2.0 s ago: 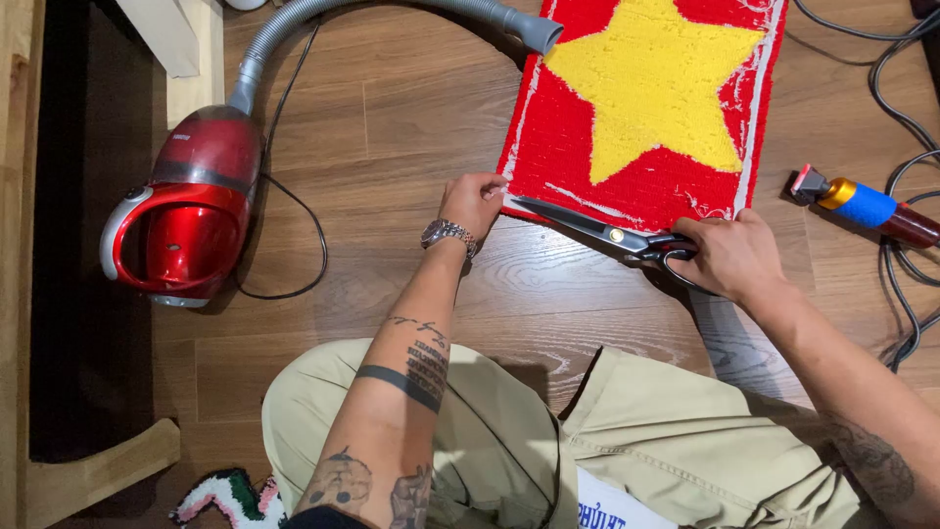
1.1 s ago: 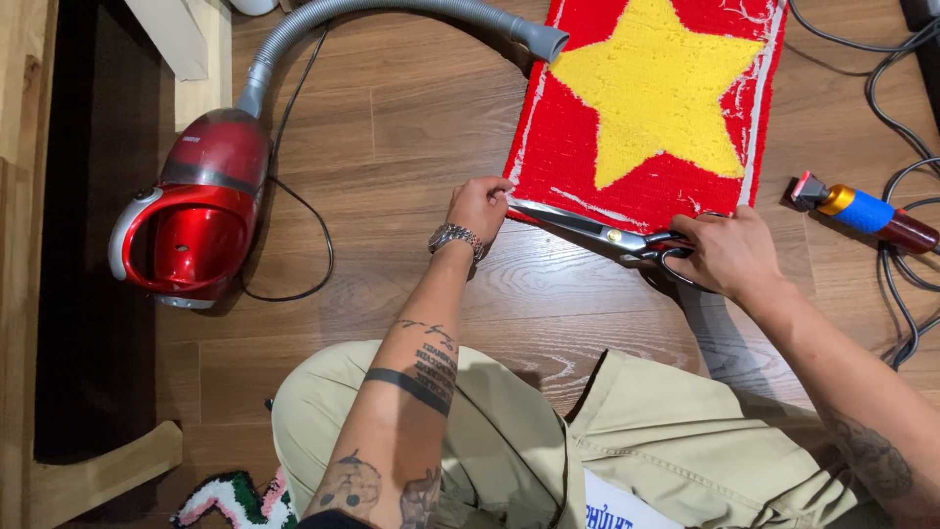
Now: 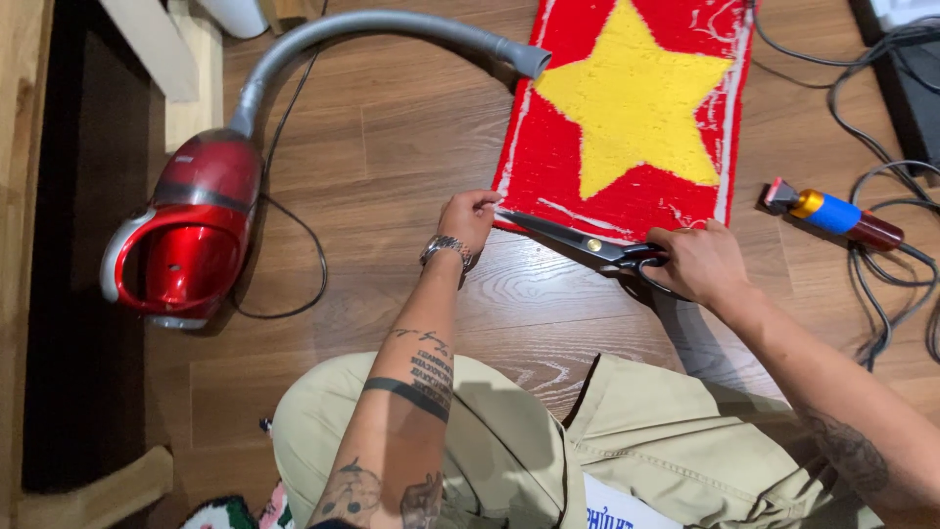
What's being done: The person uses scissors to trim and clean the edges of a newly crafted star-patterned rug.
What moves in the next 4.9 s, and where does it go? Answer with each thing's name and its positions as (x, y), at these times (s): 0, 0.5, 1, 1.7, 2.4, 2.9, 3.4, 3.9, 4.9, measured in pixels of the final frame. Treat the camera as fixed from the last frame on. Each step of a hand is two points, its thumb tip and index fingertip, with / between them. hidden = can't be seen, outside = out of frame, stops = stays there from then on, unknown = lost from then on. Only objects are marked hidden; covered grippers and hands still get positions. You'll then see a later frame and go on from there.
large black scissors: (593, 245) (552, 267) (632, 270) (663, 268) (666, 277) (661, 278) (661, 279) (678, 261) (687, 250)
red rug with yellow star: (629, 103) (549, 129) (590, 123) (632, 123) (656, 118) (651, 114) (655, 116) (657, 114) (666, 114)
left hand: (488, 211)/(500, 200) (442, 256)/(447, 240) (472, 248)/(473, 246) (509, 225)/(500, 227) (524, 225)/(516, 221) (521, 230)/(520, 224) (522, 225)/(520, 228) (526, 222)/(520, 224) (551, 210)/(549, 207)
right hand: (646, 270)/(654, 246) (603, 292)/(602, 261) (685, 306)/(692, 280) (713, 319)/(720, 288) (717, 326)/(724, 295) (713, 324)/(725, 299) (712, 324)/(724, 297) (718, 312)/(732, 286) (716, 303)/(738, 280)

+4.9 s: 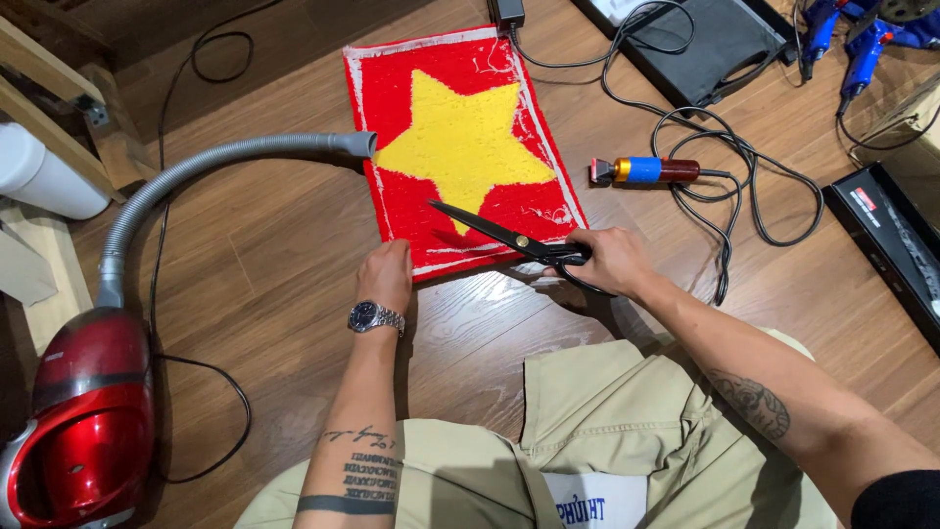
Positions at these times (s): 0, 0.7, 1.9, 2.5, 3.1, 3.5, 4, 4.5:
large black scissors: (523, 242) (532, 223) (521, 239) (513, 262) (506, 262) (487, 247) (502, 253) (499, 252)
red rug with yellow star: (461, 148) (456, 144) (456, 144) (451, 143) (446, 146) (424, 147) stops
left hand: (406, 254)/(406, 253) (444, 229)/(446, 222) (434, 248)/(427, 231) (389, 269)/(396, 256) (386, 273)/(386, 254) (475, 256)/(460, 221) (484, 241)/(480, 234) (479, 239)/(477, 231)
right hand: (561, 273)/(569, 249) (570, 262)/(575, 237) (558, 271)/(563, 243) (557, 281)/(562, 253) (552, 268)/(552, 240) (521, 291)/(531, 273) (551, 270)/(527, 325) (551, 267)/(539, 319)

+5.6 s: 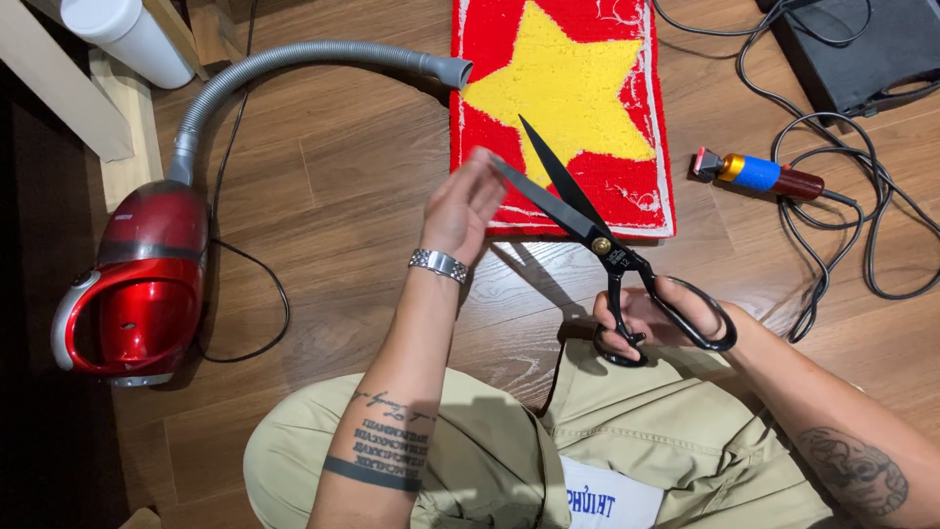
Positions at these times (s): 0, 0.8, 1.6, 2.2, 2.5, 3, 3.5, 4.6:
large black scissors: (601, 245) (593, 227) (609, 222) (610, 237) (596, 226) (563, 250) (553, 263) (629, 269)
red rug with yellow star: (560, 100) (560, 100) (560, 100) (560, 100) (560, 100) (537, 111) (532, 114) (568, 113)
left hand: (477, 154)/(484, 158) (447, 171)/(539, 186) (418, 155)/(498, 165) (412, 164)/(462, 171) (456, 171)/(450, 174) (446, 228)/(454, 212) (429, 222)/(438, 213) (477, 236)/(475, 237)
right hand: (670, 272)/(610, 327) (613, 271)/(637, 220) (637, 268)/(668, 202) (618, 282)/(630, 271) (613, 272)/(627, 280) (591, 295)/(607, 275) (602, 295)/(605, 263) (670, 306)/(689, 283)

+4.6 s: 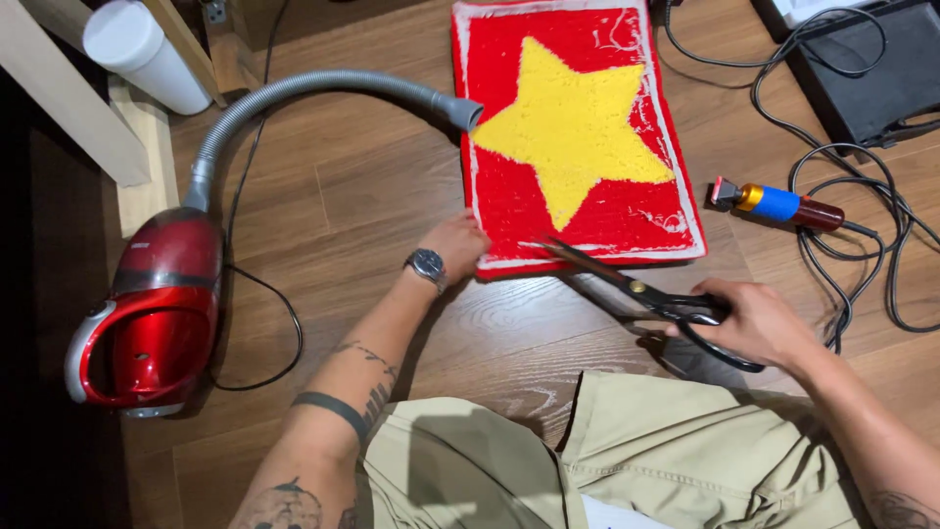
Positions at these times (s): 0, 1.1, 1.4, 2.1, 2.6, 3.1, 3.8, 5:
large black scissors: (636, 288) (747, 311) (731, 313) (751, 321) (741, 329) (741, 328) (737, 323) (732, 328)
red rug with yellow star: (574, 132) (555, 146) (564, 132) (560, 131) (556, 135) stops
left hand: (479, 250)/(477, 250) (590, 288)/(589, 269) (609, 279)/(610, 258) (613, 273)/(613, 274) stops
right hand: (679, 329)/(698, 304) (785, 364)/(818, 334) (800, 355)/(813, 324) (802, 366)/(828, 329) (798, 377)/(815, 349) (795, 378)/(813, 355) (796, 374)/(818, 346) (782, 375)/(809, 362)

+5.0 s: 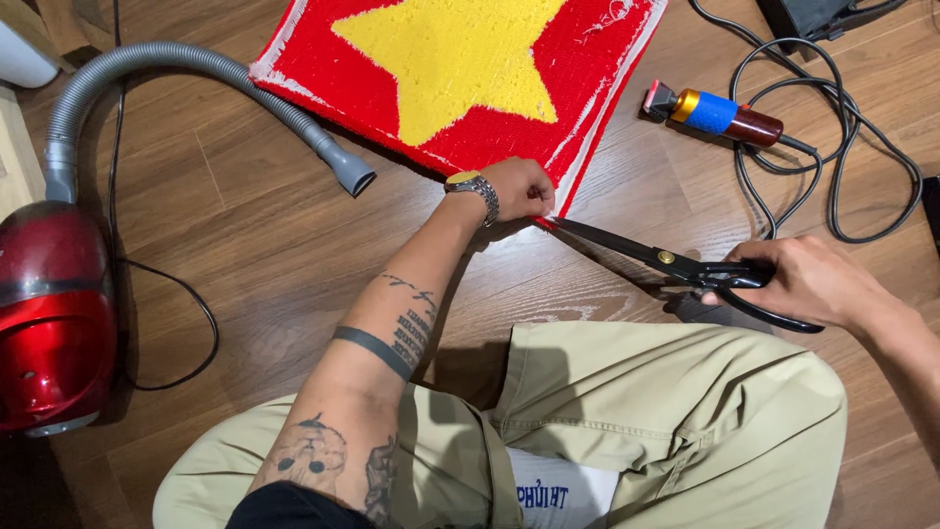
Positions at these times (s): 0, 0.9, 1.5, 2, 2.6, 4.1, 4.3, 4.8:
red rug with yellow star: (457, 71) (453, 72) (454, 71) (454, 67) (450, 68) (461, 59) (459, 55) (458, 42)
left hand: (540, 211)/(543, 211) (539, 200)/(541, 206) (532, 189)/(546, 190) (537, 205)/(532, 202) (540, 213)/(540, 208) (543, 182)/(543, 184) (541, 169)/(534, 125) (545, 208)/(538, 204)
right hand: (713, 301)/(742, 285) (696, 309)/(725, 303) (700, 309)/(717, 302) (707, 312)/(733, 304) (713, 312)/(738, 301) (709, 310)/(731, 295) (706, 307)/(732, 295) (720, 296)/(742, 274)

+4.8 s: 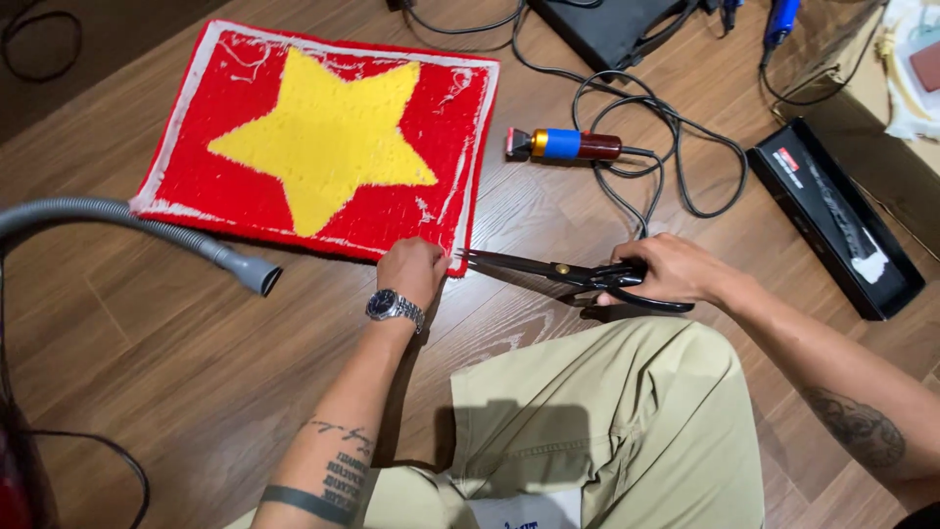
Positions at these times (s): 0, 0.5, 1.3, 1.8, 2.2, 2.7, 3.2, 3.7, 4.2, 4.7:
large black scissors: (562, 270) (565, 263) (566, 268) (565, 251) (563, 251) (567, 248) (576, 244) (568, 252) (557, 273) (551, 282)
left hand: (447, 262)/(442, 260) (439, 259)/(432, 264) (441, 264)/(445, 250) (443, 263)/(447, 259) (438, 263)/(440, 261) (444, 248)/(441, 237) (355, 211)/(344, 194) (430, 255)/(437, 249) (427, 275)/(441, 261) (437, 277)/(437, 273)
right hand: (606, 303)/(622, 279) (613, 296)/(626, 272) (620, 295)/(629, 270) (615, 283)/(628, 255) (615, 279)/(624, 248) (614, 275)/(633, 250) (624, 270)/(638, 244) (615, 281)/(631, 254) (605, 299)/(629, 278) (598, 308)/(625, 289)

